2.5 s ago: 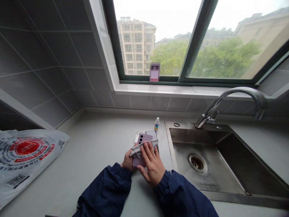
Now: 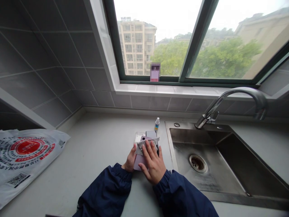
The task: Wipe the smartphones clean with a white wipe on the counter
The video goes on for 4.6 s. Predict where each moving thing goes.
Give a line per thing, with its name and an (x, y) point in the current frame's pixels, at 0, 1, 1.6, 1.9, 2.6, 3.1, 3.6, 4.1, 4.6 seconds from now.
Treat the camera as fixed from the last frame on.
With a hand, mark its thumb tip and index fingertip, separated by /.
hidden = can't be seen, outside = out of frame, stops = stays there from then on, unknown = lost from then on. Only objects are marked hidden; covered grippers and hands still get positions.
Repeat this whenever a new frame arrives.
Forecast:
lilac smartphone: (142, 154) (135, 146) (138, 146) (141, 150) (142, 156) (134, 146) (135, 146) (138, 147) (139, 147)
white wipe: (147, 145) (137, 157) (139, 155) (142, 151) (150, 145) (137, 155) (138, 155) (141, 154) (143, 152)
left hand: (137, 144)/(149, 142) (123, 139)/(140, 138) (126, 139)/(145, 141) (132, 142)/(148, 144) (135, 145)/(148, 143) (122, 139)/(139, 138) (124, 139)/(140, 138) (132, 140)/(142, 138) (135, 141)/(142, 139)
right hand: (142, 162)/(143, 146) (136, 177)/(131, 162) (136, 178)/(131, 160) (140, 174)/(135, 154) (141, 163)/(142, 146) (135, 178)/(133, 160) (135, 177)/(132, 158) (139, 166)/(136, 159) (144, 162)/(139, 156)

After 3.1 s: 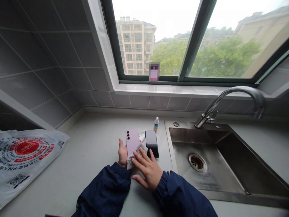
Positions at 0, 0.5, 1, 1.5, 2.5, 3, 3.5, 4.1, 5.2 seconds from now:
lilac smartphone: (134, 146) (135, 146) (137, 147) (138, 146) (145, 139) (139, 142) (138, 144) (137, 147) (140, 149)
white wipe: (136, 154) (137, 155) (140, 154) (142, 152) (154, 150) (149, 154) (145, 159) (143, 166) (146, 149)
left hand: (121, 139)/(138, 138) (124, 139)/(139, 138) (131, 140)/(142, 138) (134, 141)/(142, 138) (131, 138)/(141, 136) (129, 139)/(141, 135) (129, 140)/(144, 140) (128, 141)/(146, 143) (135, 141)/(149, 142)
right hand: (134, 177)/(132, 160) (134, 176)/(132, 158) (138, 166)/(135, 158) (143, 162)/(138, 156) (156, 145)/(155, 144) (150, 149)/(149, 149) (147, 151)/(143, 150) (143, 155)/(141, 156) (143, 163)/(137, 156)

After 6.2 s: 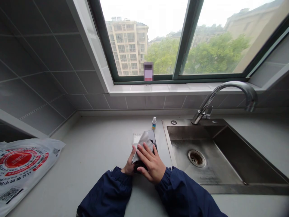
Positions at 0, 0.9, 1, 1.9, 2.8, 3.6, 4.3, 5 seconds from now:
lilac smartphone: (142, 157) (139, 152) (138, 151) (136, 150) (137, 151) (137, 148) stops
white wipe: (144, 146) (144, 146) (142, 148) (138, 154) (140, 153) (144, 149) stops
left hand: (135, 146)/(149, 146) (131, 143)/(144, 140) (130, 143)/(144, 140) (127, 142)/(144, 142) (130, 144)/(147, 143) (130, 148)/(144, 142) (127, 147)/(139, 139) (130, 143)/(144, 142)
right hand: (139, 168)/(137, 150) (141, 165)/(139, 149) (140, 166)/(137, 152) (139, 169)/(132, 162) (138, 169)/(135, 163) (143, 164)/(138, 154) (142, 164)/(138, 153) (144, 162)/(139, 150)

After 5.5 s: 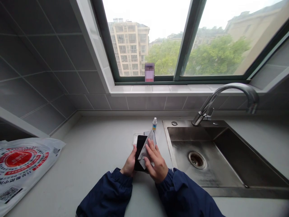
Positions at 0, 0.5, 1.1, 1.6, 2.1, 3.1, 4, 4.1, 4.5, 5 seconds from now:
lilac smartphone: (141, 154) (144, 161) (146, 167) (146, 170) (147, 169) (144, 162) (143, 159) stops
white wipe: (147, 149) (152, 152) (155, 157) (155, 158) (156, 158) (156, 154) stops
left hand: (136, 145)/(149, 142) (140, 149)/(155, 172) (143, 151)/(159, 166) (144, 154)/(159, 164) (144, 153)/(159, 168) (138, 148)/(153, 153) stops
right hand: (148, 159)/(146, 145) (154, 151)/(150, 141) (152, 148)/(151, 143) (151, 149)/(150, 145) (152, 147)/(151, 145) (155, 146)/(155, 143) (156, 145)/(157, 141) (155, 144)/(157, 141) (156, 144)/(155, 142) (155, 144)/(152, 145)

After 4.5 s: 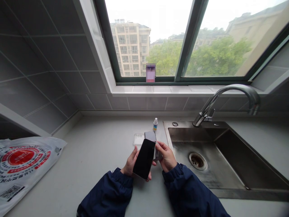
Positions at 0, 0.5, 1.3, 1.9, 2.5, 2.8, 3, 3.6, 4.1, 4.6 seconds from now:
white wipe: (158, 155) (157, 155) (157, 158) (155, 157) (152, 156) (152, 156) (152, 157) (151, 159) stops
left hand: (138, 147)/(153, 151) (137, 147)/(152, 151) (139, 149)/(154, 155) (138, 148)/(153, 154) (135, 147)/(148, 147) (135, 148)/(147, 146) (135, 147)/(147, 147) (135, 147)/(144, 142) stops
right hand: (157, 144)/(156, 142) (156, 144)/(152, 145) (156, 145)/(151, 148) (154, 145)/(150, 151) (151, 149)/(150, 154) (150, 150)/(149, 153) (150, 150)/(148, 153) (148, 153)/(147, 153) stops

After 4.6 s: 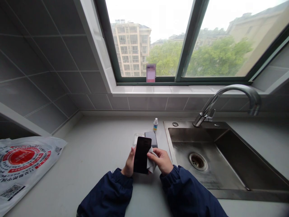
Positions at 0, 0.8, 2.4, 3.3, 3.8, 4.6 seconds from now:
lilac smartphone: (142, 155) (137, 148) (139, 146) (138, 142) stops
black smartphone: (151, 145) (151, 145) (151, 145) (151, 145) (151, 145) (150, 150)
white wipe: (152, 160) (154, 149) (153, 149) (153, 150) (156, 149) (151, 153)
left hand: (134, 147)/(144, 142) (135, 142)/(138, 140) (140, 151)/(135, 140) (137, 147)/(139, 144) (138, 152)/(141, 145) (144, 155)/(146, 143)
right hand: (148, 154)/(148, 153) (156, 145)/(154, 145) (152, 147)/(152, 150) (153, 147)/(152, 150) (157, 145)/(156, 144) (152, 149)/(149, 149)

